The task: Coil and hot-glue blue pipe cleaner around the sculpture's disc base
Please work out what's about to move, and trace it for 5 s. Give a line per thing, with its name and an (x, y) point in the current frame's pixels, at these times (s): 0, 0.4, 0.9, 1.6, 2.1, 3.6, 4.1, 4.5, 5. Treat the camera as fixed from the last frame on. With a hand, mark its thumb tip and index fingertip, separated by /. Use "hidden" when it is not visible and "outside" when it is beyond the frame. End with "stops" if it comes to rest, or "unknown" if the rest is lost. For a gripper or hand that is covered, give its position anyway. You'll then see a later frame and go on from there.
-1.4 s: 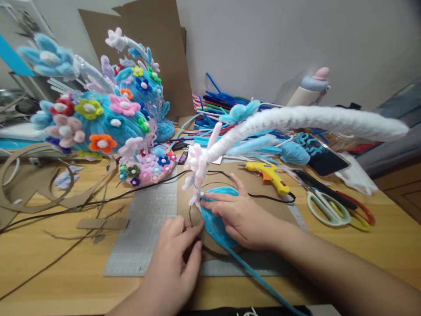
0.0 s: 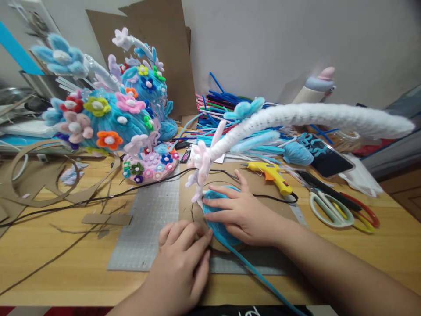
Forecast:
white arched sculpture with blue disc base: (220, 216) (223, 219) (235, 219) (235, 219) (235, 219) (235, 219) (228, 216) (222, 214) (221, 214)
left hand: (205, 250)/(219, 234) (195, 243)/(204, 226) (184, 253)/(180, 208) (183, 225)/(224, 220) (171, 248)/(218, 224) (170, 219)/(225, 227) (200, 222)/(213, 211) (199, 231)/(214, 214) (196, 233)/(214, 214)
right hand: (224, 220)/(206, 221) (230, 211)/(211, 203) (267, 198)/(252, 184) (247, 265)/(240, 239) (234, 255)/(240, 272) (282, 203)/(282, 208) (246, 213)/(225, 205) (222, 220)/(205, 212) (222, 221)/(204, 213)

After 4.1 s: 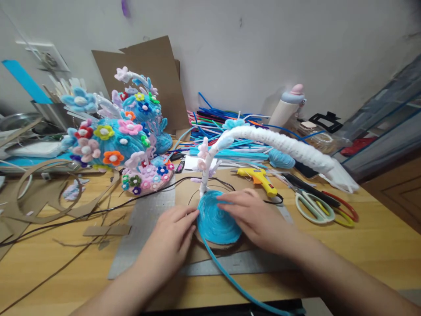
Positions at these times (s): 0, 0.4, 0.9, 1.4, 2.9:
left hand: (193, 226)/(206, 215) (193, 234)/(207, 218) (191, 236)/(207, 218) (181, 240)/(199, 221) (183, 275)/(206, 217)
right hand: (234, 215)/(216, 209) (214, 223)/(198, 217) (213, 224)/(198, 218) (212, 225)/(197, 219) (219, 227)/(223, 234)

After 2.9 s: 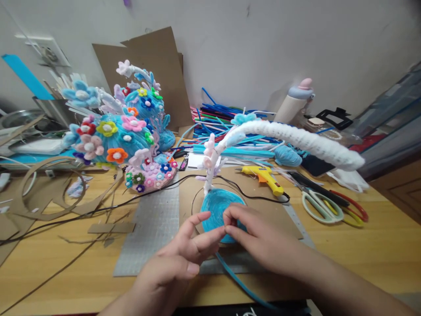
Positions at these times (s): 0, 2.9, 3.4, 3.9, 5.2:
long blue pipe cleaner: (241, 284) hidden (282, 250) (251, 257) (228, 264)

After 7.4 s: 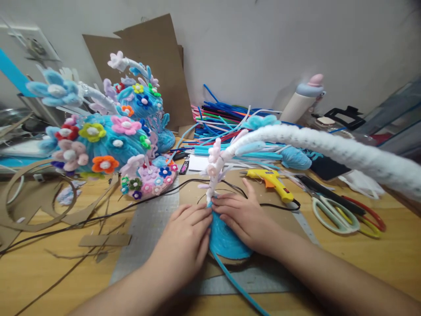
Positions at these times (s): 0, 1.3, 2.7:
left hand: (209, 231)/(222, 218) (207, 235)/(221, 237) (205, 252)/(209, 207)
right hand: (221, 217)/(210, 214) (238, 272)/(226, 240) (273, 242)/(267, 226)

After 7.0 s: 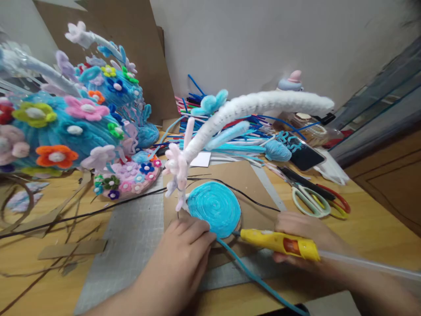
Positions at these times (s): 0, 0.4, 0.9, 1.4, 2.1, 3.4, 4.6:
long blue pipe cleaner: (254, 277) (254, 277) (254, 277) (254, 277) (239, 261) (249, 208) (248, 203)
yellow hot glue gun: (283, 244) (285, 234) (285, 223) (272, 199) (259, 176) stops
left hand: (206, 243)/(221, 239) (206, 243)/(222, 239) (207, 243)/(222, 238) (206, 242)/(222, 237) (206, 243)/(223, 235) (209, 245)/(223, 243) (173, 235)/(184, 234)
right hand: (269, 255)/(284, 249) (272, 242)/(288, 241) (273, 229)/(289, 230) unknown

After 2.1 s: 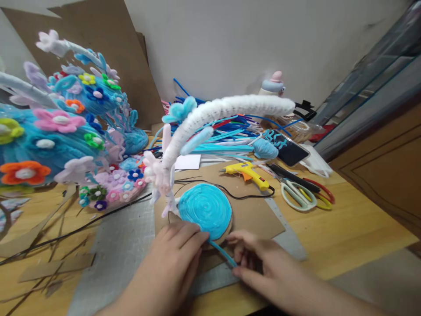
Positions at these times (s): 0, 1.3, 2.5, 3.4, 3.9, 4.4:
white arched sculpture with blue disc base: (204, 212) (204, 212) (204, 212) (205, 222) stops
long blue pipe cleaner: (232, 262) (240, 208) (238, 203) (243, 246) (242, 244) (242, 242)
left hand: (197, 248)/(213, 238) (200, 249)/(214, 246) (164, 242)/(176, 240) (185, 234)/(178, 219) (173, 248)/(192, 239) (169, 284)/(198, 250)
right hand: (237, 262)/(226, 245) (238, 208)/(239, 209) (233, 208)/(216, 178) (230, 242)/(225, 203) (230, 244)/(225, 202) (227, 243)/(223, 199)

